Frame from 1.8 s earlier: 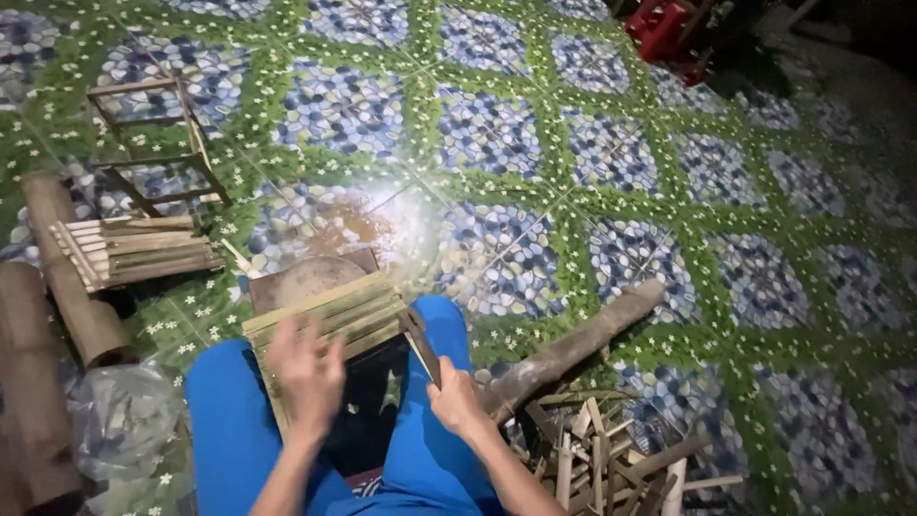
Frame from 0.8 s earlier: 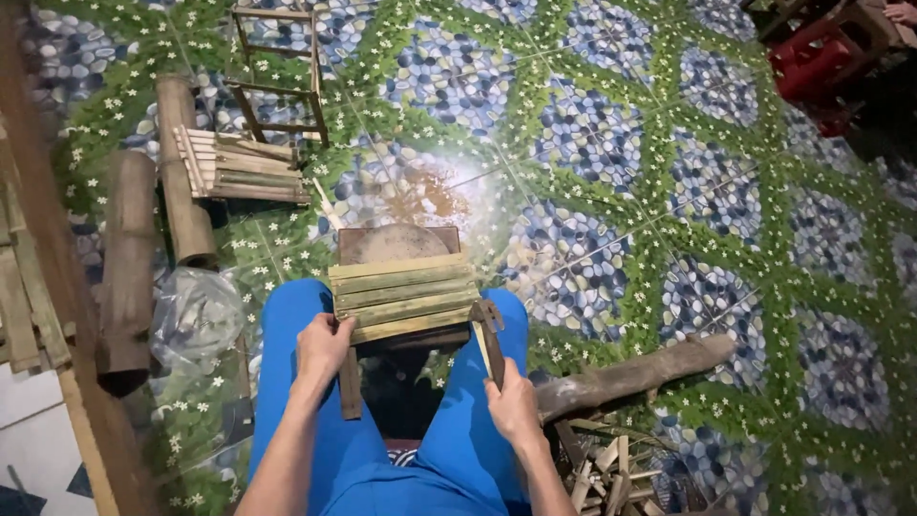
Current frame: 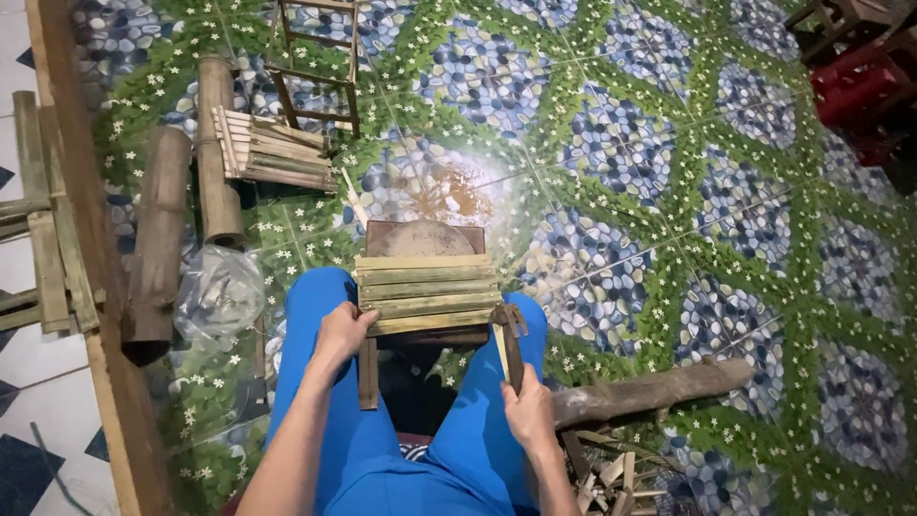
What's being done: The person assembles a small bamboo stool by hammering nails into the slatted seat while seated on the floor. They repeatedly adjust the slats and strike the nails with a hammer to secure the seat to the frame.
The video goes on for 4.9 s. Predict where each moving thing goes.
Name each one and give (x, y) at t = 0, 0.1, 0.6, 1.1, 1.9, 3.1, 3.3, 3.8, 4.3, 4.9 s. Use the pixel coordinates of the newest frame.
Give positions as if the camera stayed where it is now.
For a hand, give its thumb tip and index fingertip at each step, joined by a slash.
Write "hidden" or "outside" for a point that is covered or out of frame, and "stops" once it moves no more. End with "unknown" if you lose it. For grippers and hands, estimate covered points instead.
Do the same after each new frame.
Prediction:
claw hammer: (514, 360) (515, 360) (515, 362) (516, 371) (418, 320) (401, 302) (406, 308) (451, 365) (420, 359) (409, 342)
left hand: (374, 311)/(356, 326) (375, 311)/(354, 325) (373, 292)/(367, 303) (372, 283)/(360, 297) (366, 283)/(374, 281) (385, 281)/(375, 270) (383, 280)/(375, 267) (364, 266)/(369, 269) (368, 302)/(368, 297) (375, 327)/(377, 303)
right hand: (506, 383)/(512, 377) (506, 383)/(513, 374) (506, 383)/(514, 372) (500, 372)/(507, 381) (406, 333)/(414, 319) (392, 307)/(397, 294) (394, 313)/(404, 294) (433, 362)/(442, 373) (407, 365)/(410, 349) (394, 356)/(405, 345)

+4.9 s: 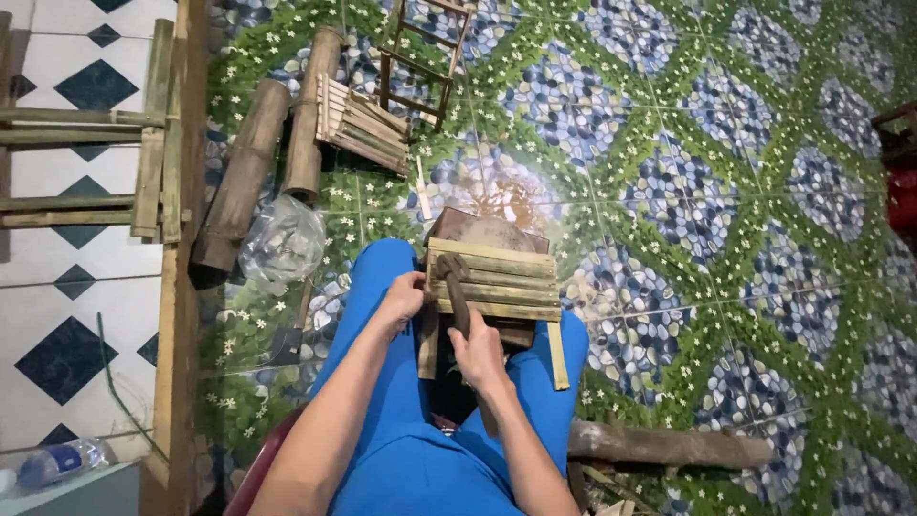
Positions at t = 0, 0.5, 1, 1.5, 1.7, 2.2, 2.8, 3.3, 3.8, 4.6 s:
claw hammer: (464, 324) (469, 342) (474, 352) (565, 347) (575, 358) (560, 372) (553, 375) (553, 369) (553, 368) (567, 358)
left hand: (430, 303)/(436, 282) (425, 302)/(437, 277) (425, 297)/(435, 274) (449, 296)/(435, 274) (449, 288)/(436, 271) (440, 270)/(439, 256) (511, 301)/(507, 262) (535, 301)/(526, 259) (554, 309)/(546, 265) (544, 311)/(534, 266)
right hand: (448, 333)/(459, 326) (456, 351)/(465, 334) (459, 364)/(468, 346) (555, 341)/(560, 335) (565, 352)/(570, 348) (552, 361)/(555, 360) (547, 363)/(549, 362) (545, 362)/(549, 364) (547, 359)/(550, 360) (558, 351)/(559, 351)

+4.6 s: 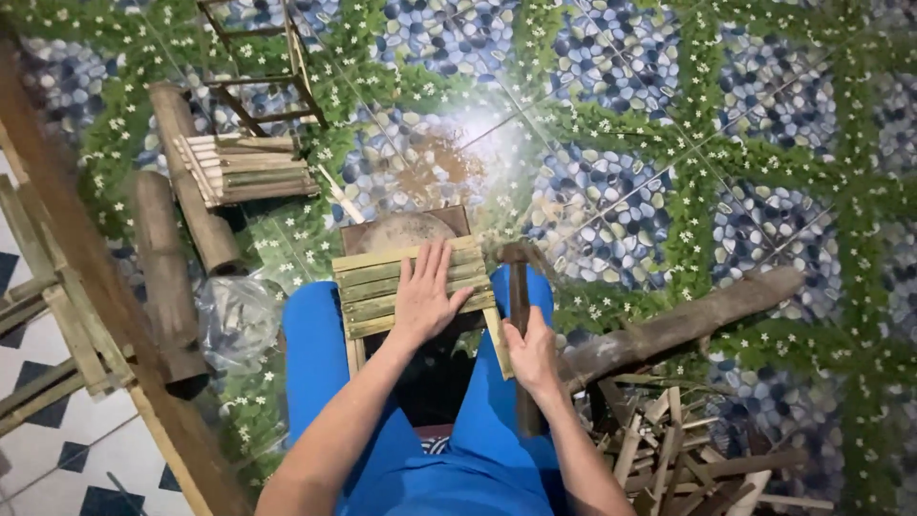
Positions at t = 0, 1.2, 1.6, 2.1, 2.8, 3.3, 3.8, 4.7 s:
claw hammer: (521, 325) (508, 306) (512, 312) (426, 307) (372, 299) (395, 305) (497, 369) (492, 369)
left hand: (476, 291)/(449, 248) (469, 292)/(447, 246) (470, 290)/(440, 247) (435, 299)/(405, 259) (431, 272)/(418, 245) (434, 290)/(420, 252) (346, 259)/(354, 263) (343, 256)/(330, 285)
right hand: (509, 324)/(512, 321) (499, 315)/(504, 294) (502, 322)/(509, 301) (413, 320)/(409, 296) (363, 321)/(367, 285) (384, 318)/(386, 310) (479, 365)/(489, 373) (475, 366)/(478, 357)

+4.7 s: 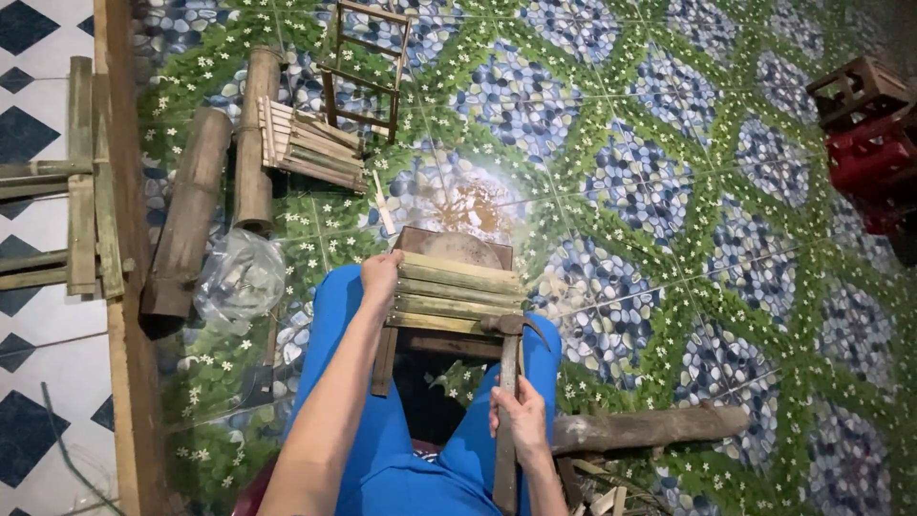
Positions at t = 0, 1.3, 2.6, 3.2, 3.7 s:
left hand: (399, 251)/(381, 271) (399, 253)/(405, 266) (402, 267)/(382, 281) (403, 266)/(400, 281) (407, 266)/(384, 282)

